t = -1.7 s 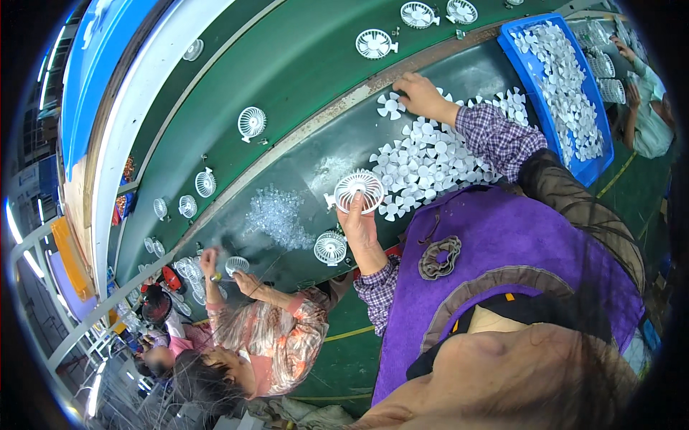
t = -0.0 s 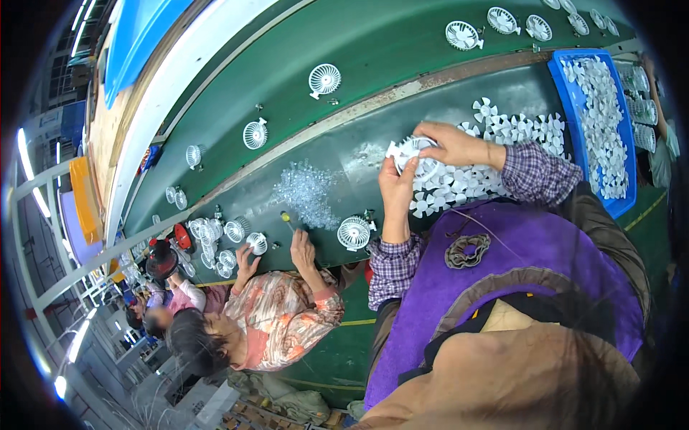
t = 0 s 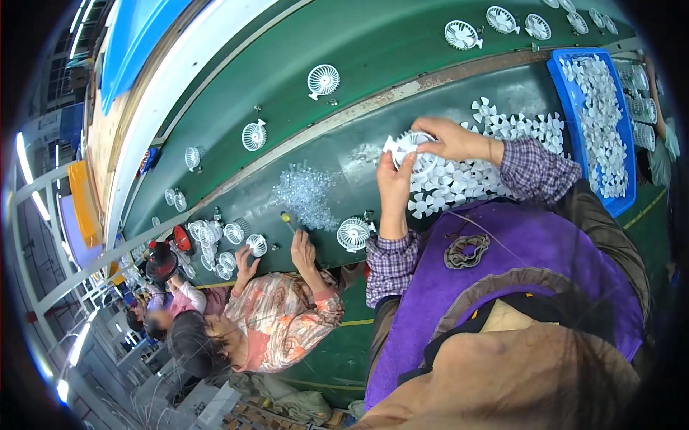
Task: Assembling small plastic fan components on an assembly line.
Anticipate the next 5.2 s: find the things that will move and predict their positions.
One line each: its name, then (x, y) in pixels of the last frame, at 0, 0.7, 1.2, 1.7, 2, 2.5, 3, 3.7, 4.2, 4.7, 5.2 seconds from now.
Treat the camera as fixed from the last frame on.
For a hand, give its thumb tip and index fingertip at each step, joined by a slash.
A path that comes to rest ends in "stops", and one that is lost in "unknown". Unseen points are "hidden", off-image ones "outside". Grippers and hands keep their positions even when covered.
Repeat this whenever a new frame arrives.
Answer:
white round fan housing: (415, 153) (440, 36) stops
white round fan housing: (323, 80) (323, 80) (402, 158) (439, 191) (414, 168) (405, 176) (412, 180) (409, 58) stops
white round fan housing: (254, 135) (254, 135) (254, 135) (254, 135) (254, 135) (254, 135) (254, 135) (303, 105) (361, 160) (402, 181) (406, 164)
white plastic fan blade: (416, 149) (435, 32) (435, 32) (435, 32) (435, 32) (435, 32) (435, 32) (435, 32) hidden hidden hidden
white plastic fan blade: hidden (480, 110) (475, 107) (465, 103) (463, 105) (427, 168) (415, 172) (409, 58) stops
white plastic fan blade: hidden hidden hidden hidden hidden hidden hidden hidden hidden (468, 116) (424, 147)
left hand: (413, 151)/(407, 142) (336, 82)/(350, 83) (381, 172)/(375, 164) (410, 187)/(409, 173) (403, 171)/(396, 153) (405, 175)/(392, 154) (415, 170)/(403, 156) (302, 113)/(298, 121) (359, 165)/(350, 153) (404, 179)/(395, 170) (415, 181)/(399, 162)
right hand: (419, 148)/(416, 131) (486, 117)/(487, 103) (476, 111)/(473, 105) (467, 108)/(464, 95) (471, 110)/(462, 99) (431, 163)/(421, 146) (425, 165)/(419, 143) (465, 106)/(466, 103) (471, 139)/(471, 126) (462, 140)/(456, 124) (415, 176)/(403, 163)

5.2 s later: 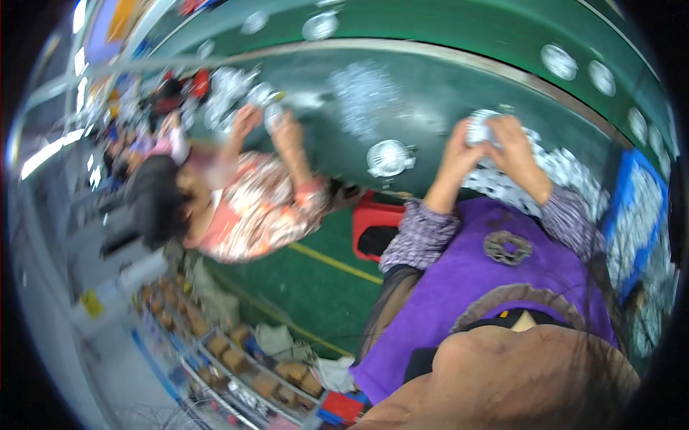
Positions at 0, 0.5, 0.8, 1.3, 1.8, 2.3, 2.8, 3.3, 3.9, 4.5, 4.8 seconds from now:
white round fan housing: (483, 129) (500, 142) (500, 164) (521, 55) stops
white round fan housing: (388, 159) (388, 159) (388, 159) (388, 159) (395, 160) (408, 150) (434, 135) (440, 146) (463, 134) (480, 129) (499, 127)
white plastic fan blade: (492, 131) (503, 144) (500, 161) (521, 55) stops
white plastic fan blade: hidden hidden hidden hidden hidden hidden hidden (496, 126) (517, 103) (509, 116) (492, 127)
left hand: (485, 147)/(479, 123) (495, 145)/(489, 127) (494, 165)/(492, 151) (380, 174)/(386, 186) (391, 172)/(398, 176) (397, 161)/(401, 154) (415, 145)/(414, 135) (426, 157)/(423, 138) (442, 138)/(440, 131) (456, 149)/(457, 130) (472, 145)/(468, 125)
right hand: (489, 144)/(489, 124) (506, 146)/(506, 123) (503, 164)/(504, 146) (534, 84)/(537, 81) (494, 146)/(514, 154) unknown

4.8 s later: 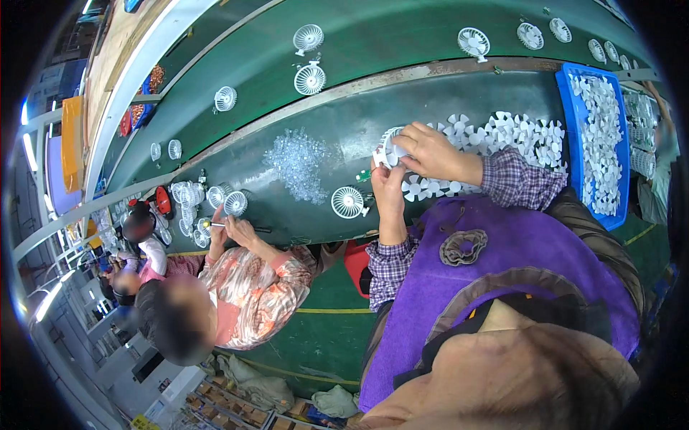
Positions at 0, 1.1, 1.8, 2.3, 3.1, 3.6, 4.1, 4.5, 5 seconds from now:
white round fan housing: (395, 147) (496, 34) stops
white round fan housing: (310, 78) (310, 78) (350, 88) (392, 130) (426, 131) outside stops
white round fan housing: (308, 39) (308, 39) (308, 39) (308, 39) (308, 39) (308, 39) (375, 23) (378, 148) (443, 158)
white plastic fan blade: (399, 144) (496, 34) stops
white plastic fan blade: hidden hidden (448, 112) (423, 121) (427, 126) hidden hidden hidden hidden
left hand: (401, 162)/(391, 146) (320, 78)/(309, 83) (354, 107)/(355, 102) (395, 144)/(385, 127) (425, 132)/(417, 118) (398, 117)/(399, 115) (412, 129)/(412, 128) (405, 129)/(409, 119) (413, 154)/(414, 151)
right hand: (407, 158)/(397, 142) (468, 117)/(467, 113) (459, 119)/(452, 106) (430, 129)/(423, 111) (432, 133)/(427, 112) (431, 52)/(433, 50) (402, 28)/(403, 27) (410, 133)/(406, 132) (540, 191)/(543, 181)

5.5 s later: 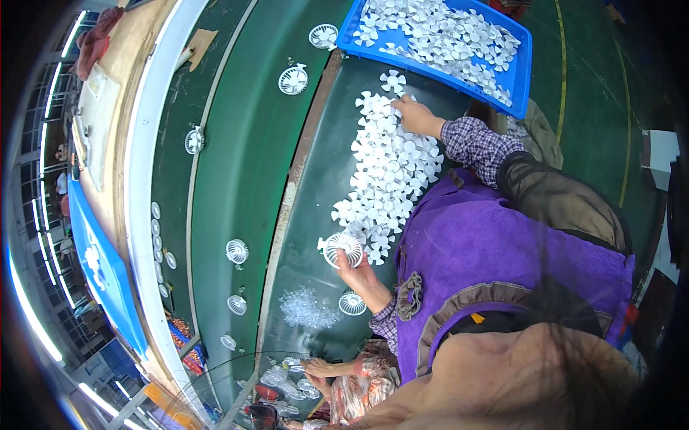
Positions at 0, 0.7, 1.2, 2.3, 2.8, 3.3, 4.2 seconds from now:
white round fan housing: (342, 250) (327, 220) (305, 245) (239, 144) stops
white round fan housing: (237, 252) (237, 252) (237, 252) (242, 215) (306, 234) (330, 250) (281, 229)
white plastic fan blade: (396, 109) (362, 102) (312, 238) (239, 144) stops
white plastic fan blade: hidden hidden hidden hidden (350, 177) (330, 257) (279, 229)
left hand: (337, 251)/(338, 244) (338, 229)/(327, 222) (338, 224)/(327, 218) (247, 220)/(251, 220) (311, 234)/(303, 227) (349, 249)/(332, 238) (288, 224)/(281, 221)
right hand: (406, 119)/(394, 109) (374, 114)/(370, 105) (344, 226)/(326, 220) (368, 184)/(363, 184) (371, 179)/(367, 177) (348, 243)/(330, 236) (290, 219)/(280, 209)

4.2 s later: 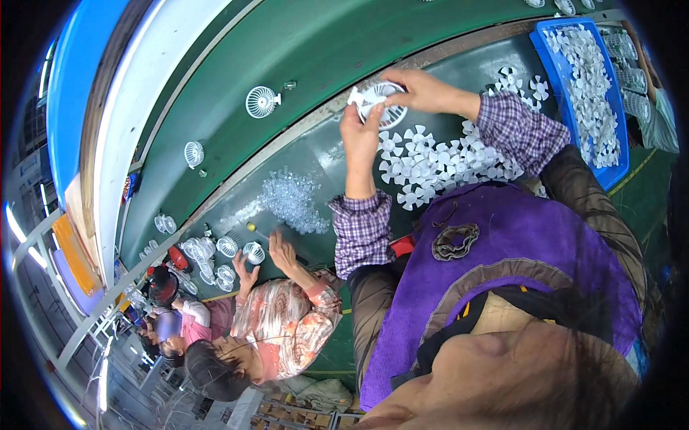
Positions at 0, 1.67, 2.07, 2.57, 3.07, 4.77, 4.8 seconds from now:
white round fan housing: (382, 104) outside outside outside hidden hidden hidden
white round fan housing: (262, 102) (403, 203) (401, 180) (396, 177) (384, 187) (403, 176) (403, 176)
white plastic fan blade: (381, 103) outside outside outside hidden hidden hidden
white plastic fan blade: hidden hidden (452, 136) (420, 93) (414, 94) (409, 169) (409, 169)
left hand: (380, 105)/(372, 96) (372, 189)/(370, 180) (373, 173)/(374, 164) (377, 170)/(373, 160) (377, 180)/(365, 161) (402, 160)/(386, 152) (403, 160)/(387, 152)
right hand: (387, 103)/(382, 85) (468, 106)/(464, 101) (453, 146)/(443, 135) (429, 100)/(421, 89) (417, 97)/(416, 85) (411, 166)/(402, 150) (412, 165)/(404, 149)

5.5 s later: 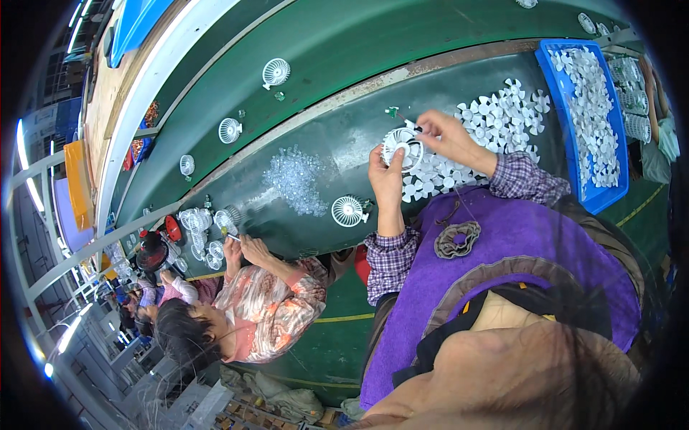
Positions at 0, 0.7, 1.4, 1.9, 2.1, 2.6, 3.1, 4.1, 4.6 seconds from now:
white round fan housing: (402, 150) (404, 139) (451, 14) stops
white round fan housing: (277, 72) (277, 72) (277, 72) (364, 106) (376, 163) (384, 163) (369, 141) (445, 125) (396, 80)
white plastic fan blade: (404, 149) (404, 139) (450, 11) stops
white plastic fan blade: hidden hidden hidden (426, 130) (431, 100) (423, 118) (423, 119) (403, 144) (399, 109)
left hand: (401, 150)/(390, 143) (401, 140)/(396, 134) (300, 68)/(309, 71) (355, 150)/(350, 144) (373, 190)/(369, 176) (378, 179)/(371, 162) (381, 155)/(374, 144) (397, 152)/(391, 143) (398, 109)/(393, 102)
right hand: (419, 141)/(419, 125) (408, 136)/(407, 130) (453, 121)/(452, 119) (439, 131)/(434, 123) (443, 111)/(433, 98) (436, 120)/(427, 114) (434, 125)/(424, 117) (414, 152)/(404, 131) (406, 110)/(406, 102)

